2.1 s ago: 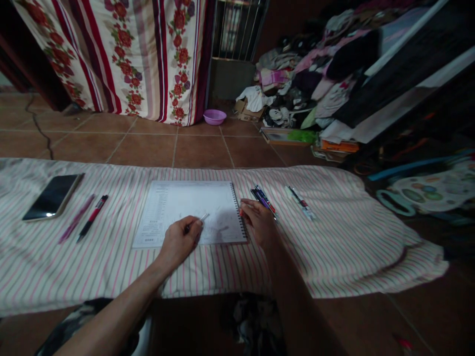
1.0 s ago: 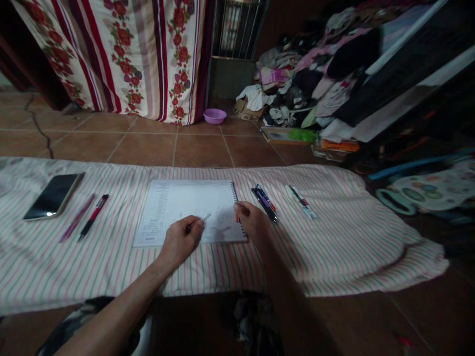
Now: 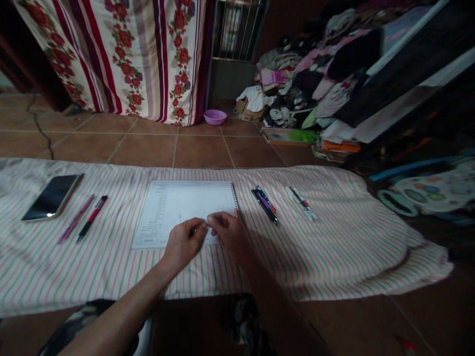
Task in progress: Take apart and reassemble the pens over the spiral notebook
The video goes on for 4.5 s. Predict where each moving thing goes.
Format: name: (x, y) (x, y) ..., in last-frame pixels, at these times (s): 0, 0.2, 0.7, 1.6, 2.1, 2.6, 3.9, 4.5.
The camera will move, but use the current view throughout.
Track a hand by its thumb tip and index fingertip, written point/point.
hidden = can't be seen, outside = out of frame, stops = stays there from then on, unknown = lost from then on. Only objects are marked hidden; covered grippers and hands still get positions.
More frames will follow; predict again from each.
black pen barrel: (194, 230) (196, 230) (195, 230) (182, 228) (166, 220) (164, 227) (166, 234) (166, 227)
thin ink refill: (207, 222) (207, 222) (206, 221) (211, 212) (197, 210) (193, 218) (187, 216) (187, 216)
left hand: (206, 224)/(208, 231) (208, 227)/(211, 229) (204, 231)/(206, 230) (190, 228)/(194, 226) (184, 224)/(188, 220) (187, 228)/(191, 221) (190, 237)/(190, 225) (181, 230)/(184, 227)
right hand: (208, 218)/(208, 222) (210, 217)/(210, 223) (213, 212)/(213, 219) (230, 203)/(228, 209) (211, 216)/(211, 215) (209, 224)/(206, 221) (238, 212)/(238, 208) (230, 215)/(228, 209)

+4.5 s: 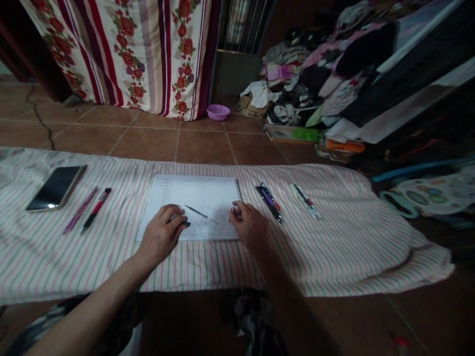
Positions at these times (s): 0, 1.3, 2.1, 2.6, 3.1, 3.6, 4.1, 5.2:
black pen barrel: (172, 222) (176, 228) (176, 234) stops
pen body with orange end: (236, 211) (208, 210) (196, 214) (197, 215) (187, 213) (192, 213) (200, 218) (195, 223)
left hand: (186, 225)/(188, 221) (190, 231)/(192, 217) (186, 228)/(192, 218) (179, 218)/(184, 216) (195, 216)/(194, 208) (190, 209)/(186, 208) (191, 210)/(189, 209) (189, 211)/(190, 216)
right hand: (234, 212)/(232, 205) (213, 205)/(212, 205) (201, 215)/(202, 208) (201, 213)/(199, 206) (195, 212)/(197, 211) (197, 212)/(196, 226) (194, 219)/(196, 229) (190, 220)/(195, 235)

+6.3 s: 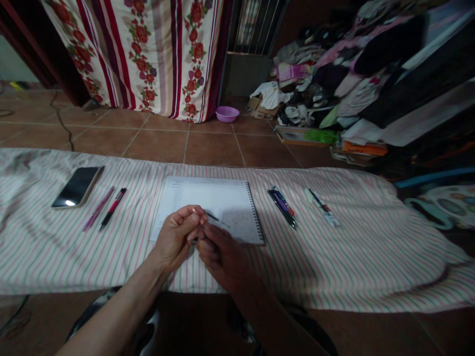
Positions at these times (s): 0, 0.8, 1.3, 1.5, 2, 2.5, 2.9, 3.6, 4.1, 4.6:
black pen barrel: (192, 238) (192, 238) (192, 238) (192, 238) (192, 238) (192, 238) (191, 238) (186, 222) (185, 229) (184, 215)
pen body with orange end: (203, 224) (213, 227) (215, 236) (215, 233) (214, 235) (221, 220) (252, 214) (248, 213) stops
left hand: (204, 215)/(204, 215) (210, 215)/(206, 218) (210, 218)/(205, 223) (212, 223)/(210, 223) (212, 232)/(212, 232) (207, 217)/(206, 214) (191, 235)/(197, 230) (184, 222)/(188, 222) (186, 228)/(191, 224) (187, 220)/(186, 214)
right hand: (206, 224)/(201, 237) (207, 231)/(208, 234) (207, 234)/(207, 244) (209, 233)/(206, 241) (209, 236)/(205, 240) (221, 224)/(219, 229) (252, 216)/(256, 220) (243, 214)/(246, 213) (219, 221)/(218, 220) (220, 220)/(218, 216)

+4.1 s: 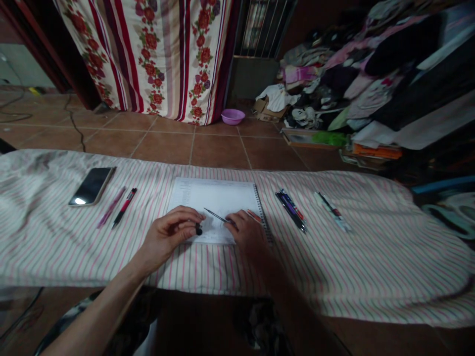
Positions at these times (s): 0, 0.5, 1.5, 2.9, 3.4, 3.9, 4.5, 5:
black pen barrel: (197, 228) (195, 215) (207, 224) (199, 212) (199, 214) (201, 215) (204, 218) (205, 220)
thin ink refill: (219, 217) (222, 214) (234, 202) (235, 212) (227, 217) (228, 221) stops
left hand: (197, 229)/(201, 224) (196, 221)/(195, 214) (213, 223)/(207, 223) (199, 215)/(203, 212) (197, 215)/(202, 212) (197, 217)/(202, 212) (201, 219)/(206, 214) (201, 220)/(207, 215)
right hand: (226, 223)/(226, 221) (227, 221)/(225, 218) (237, 208)/(227, 206) (245, 219)/(233, 212) (241, 221)/(230, 215) (237, 223)/(231, 222) (235, 226)/(229, 223) (232, 227)/(230, 228)

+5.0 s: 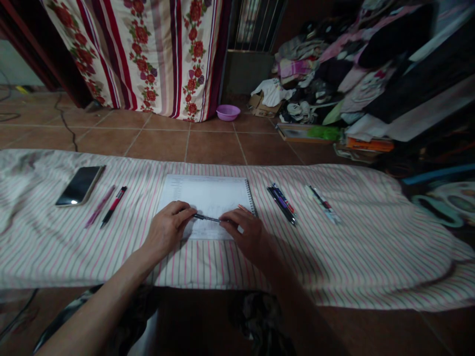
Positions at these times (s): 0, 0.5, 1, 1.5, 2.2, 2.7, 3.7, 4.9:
black pen barrel: (194, 216) (194, 216) (200, 220) (206, 222) (202, 216) (202, 225) (195, 209) (191, 211)
left hand: (191, 216)/(197, 211) (190, 216)/(196, 211) (195, 221)/(203, 217) (202, 223)/(208, 221) (209, 227)/(212, 222) (207, 231)/(215, 229) (199, 206)/(200, 206) (197, 207)/(197, 208)
right hand: (221, 222)/(220, 223) (227, 223)/(216, 221) (221, 226)/(213, 220) (212, 225)/(218, 219) (213, 230)/(211, 225) (217, 230)/(209, 230) (209, 223)/(205, 225) (208, 221)/(203, 231)

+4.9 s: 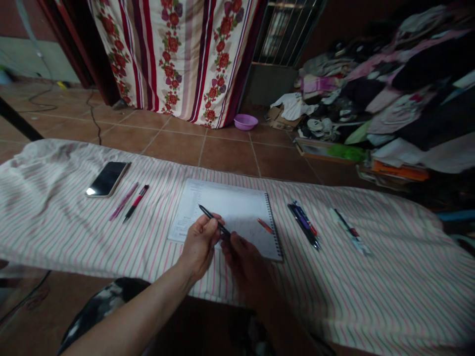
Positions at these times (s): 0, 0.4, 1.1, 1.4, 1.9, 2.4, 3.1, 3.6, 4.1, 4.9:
black pen barrel: (214, 220) (215, 220) (212, 218) (208, 215) (206, 215) (205, 213) (200, 208) (197, 207) stops
thin ink refill: hidden hidden (230, 225) (227, 223) (226, 223) (224, 221) (219, 216) (217, 215) stops
pen body with orange end: (266, 226) (266, 226) (266, 226) (274, 224) (270, 223) (257, 223) (242, 226) (236, 225) (231, 224) (229, 222)
left hand: (221, 217)/(220, 217) (219, 216)/(219, 217) (210, 217)/(213, 216) (206, 215)/(208, 213) (204, 214)/(207, 212) (203, 214)/(206, 211) (198, 209)/(200, 205) (195, 208)/(197, 204) stops
right hand: (232, 233)/(224, 242) (232, 228)/(229, 241) (242, 223)/(231, 228) (264, 222)/(269, 219) (264, 222)/(263, 223) (260, 219)/(254, 217) (239, 228)/(233, 219) (232, 226)/(228, 213) (232, 225)/(227, 223) (233, 223)/(231, 215)

